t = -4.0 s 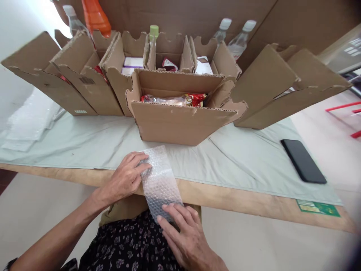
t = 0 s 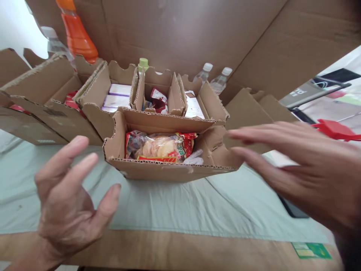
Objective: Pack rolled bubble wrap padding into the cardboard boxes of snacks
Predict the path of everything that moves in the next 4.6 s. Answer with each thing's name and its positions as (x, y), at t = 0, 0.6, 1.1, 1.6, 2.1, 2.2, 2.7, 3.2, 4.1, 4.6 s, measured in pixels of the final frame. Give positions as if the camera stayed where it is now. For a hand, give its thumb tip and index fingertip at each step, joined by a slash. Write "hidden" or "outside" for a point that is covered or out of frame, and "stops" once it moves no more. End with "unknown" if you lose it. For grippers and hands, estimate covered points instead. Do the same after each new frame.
bubble wrap sheet: (194, 158) (231, 216) (250, 225) (291, 239) (298, 224) hidden hidden hidden hidden hidden
cardboard box with yellow-red snack bag: (172, 149) (199, 192) (203, 190) (263, 213) (265, 205) (265, 203) (258, 167) (235, 134) (226, 117) (226, 117)
cardboard box with white carton: (200, 104) (200, 104) (200, 104) (200, 104) (200, 104) (200, 104) (200, 104) (200, 104) (200, 118) (257, 215)
left hand: (114, 179)/(97, 152) (137, 233)/(130, 199) (153, 232)/(139, 185) (201, 199)/(192, 162) (191, 189)/(196, 168) (192, 191)/(196, 168) (190, 195)/(192, 168) (189, 196)/(196, 174) (186, 186)/(185, 163) (159, 155)/(164, 150)
right hand: (234, 148)/(225, 139) (223, 231)/(223, 229) (236, 243)/(240, 234) (251, 262)/(265, 242) (267, 242)/(268, 219) (266, 236)/(272, 216) (248, 192)/(310, 195) (216, 157)/(252, 152) (198, 135)/(198, 119) outside

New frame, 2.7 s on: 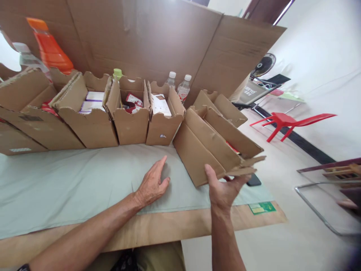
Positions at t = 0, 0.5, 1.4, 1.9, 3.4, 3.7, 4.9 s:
cardboard box with yellow-red snack bag: (213, 147) (198, 125) (190, 112) stops
cardboard box with white carton: (164, 114) (164, 114) (161, 113) (205, 175) (119, 137) (110, 142) (110, 142)
bubble wrap sheet: hidden hidden hidden hidden hidden outside (106, 195)
left hand: (166, 179)/(166, 157) (166, 180)/(170, 161) (162, 171)/(160, 153) (135, 146)/(141, 144) (78, 174)/(70, 157) outside (13, 175)/(23, 166)
right hand: (206, 164)/(243, 159) (184, 144)/(209, 137) (165, 126)/(164, 114) (253, 222)/(265, 201) (151, 168)/(155, 159) (149, 166)/(153, 161) (156, 163)/(157, 159)

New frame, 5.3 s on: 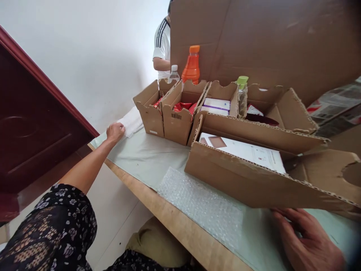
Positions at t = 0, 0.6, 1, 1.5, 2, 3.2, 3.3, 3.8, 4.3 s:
bubble wrap sheet: (202, 207) (202, 207) (202, 207) (198, 203) (143, 161) (139, 158) stops
bubble wrap sheet: (130, 122) (155, 192) (194, 214) outside outside outside outside outside outside
left hand: (128, 125)/(124, 122) (158, 185)/(151, 186) (171, 203)/(171, 203) (172, 182)/(173, 178) (140, 149)/(138, 140) (204, 260)/(225, 246) (204, 255)/(225, 244) (198, 217)/(202, 219) outside

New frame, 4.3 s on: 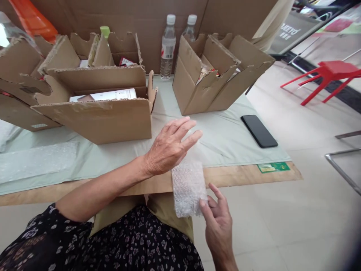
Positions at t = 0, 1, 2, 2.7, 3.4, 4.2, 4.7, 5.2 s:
bubble wrap sheet: (188, 182) (186, 159) (183, 160) (169, 183) (154, 168) (137, 80) (144, 91) (141, 93)
left hand: (182, 143)/(195, 141) (173, 170)/(182, 156) (170, 167)/(174, 161) (169, 179)/(175, 176) (156, 172)/(161, 161) (136, 153)/(144, 148) (139, 161)/(146, 158) (91, 128)/(73, 109)
right hand: (202, 199)/(208, 185) (203, 191)/(205, 179) (191, 180)/(189, 174) (192, 187)/(189, 175) (170, 182)/(162, 173) (136, 77)/(145, 78) (141, 91)/(141, 91) (138, 116)/(146, 99)

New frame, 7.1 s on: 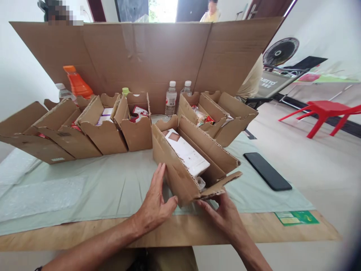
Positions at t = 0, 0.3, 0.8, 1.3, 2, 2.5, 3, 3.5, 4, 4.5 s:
cardboard box with white carton: (189, 160) (183, 149) (173, 129) (175, 123) (167, 116) stops
cardboard box with dark red pouch: (135, 120) (135, 120) (135, 120) (135, 120) (135, 120) (128, 129) (184, 186) (152, 156) (146, 146) (146, 146)
bubble wrap sheet: (38, 197) (38, 197) (38, 197) (38, 197) (38, 197) (38, 197) (38, 197) (38, 197) (38, 197) (61, 191)
bubble wrap sheet: (200, 183) (185, 173) hidden hidden hidden hidden hidden hidden hidden hidden
left hand: (174, 198)/(164, 164) (171, 194)/(163, 157) (160, 160)/(157, 147) (167, 168)/(161, 147) (186, 205)/(188, 181) (127, 225)/(137, 213) (130, 204)/(120, 175) (125, 191)/(113, 171) (79, 201)/(80, 187) (58, 209)/(67, 205)
right hand: (198, 198)/(203, 185) (195, 183)/(195, 178) (182, 154)/(183, 157) (185, 156)/(183, 150) (149, 142)/(145, 126) (145, 140)/(144, 141) (230, 224)/(241, 193) (177, 179)/(180, 178) unknown

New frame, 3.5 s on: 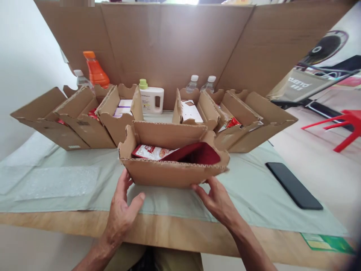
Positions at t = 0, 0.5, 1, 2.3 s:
cardboard box with dark red pouch: (172, 157) (167, 146) stops
bubble wrap sheet: (59, 182) (59, 182) (77, 181) (163, 215)
left hand: (140, 190)/(128, 167) (93, 193)/(95, 180) (75, 199)/(83, 196) (147, 227)/(151, 208)

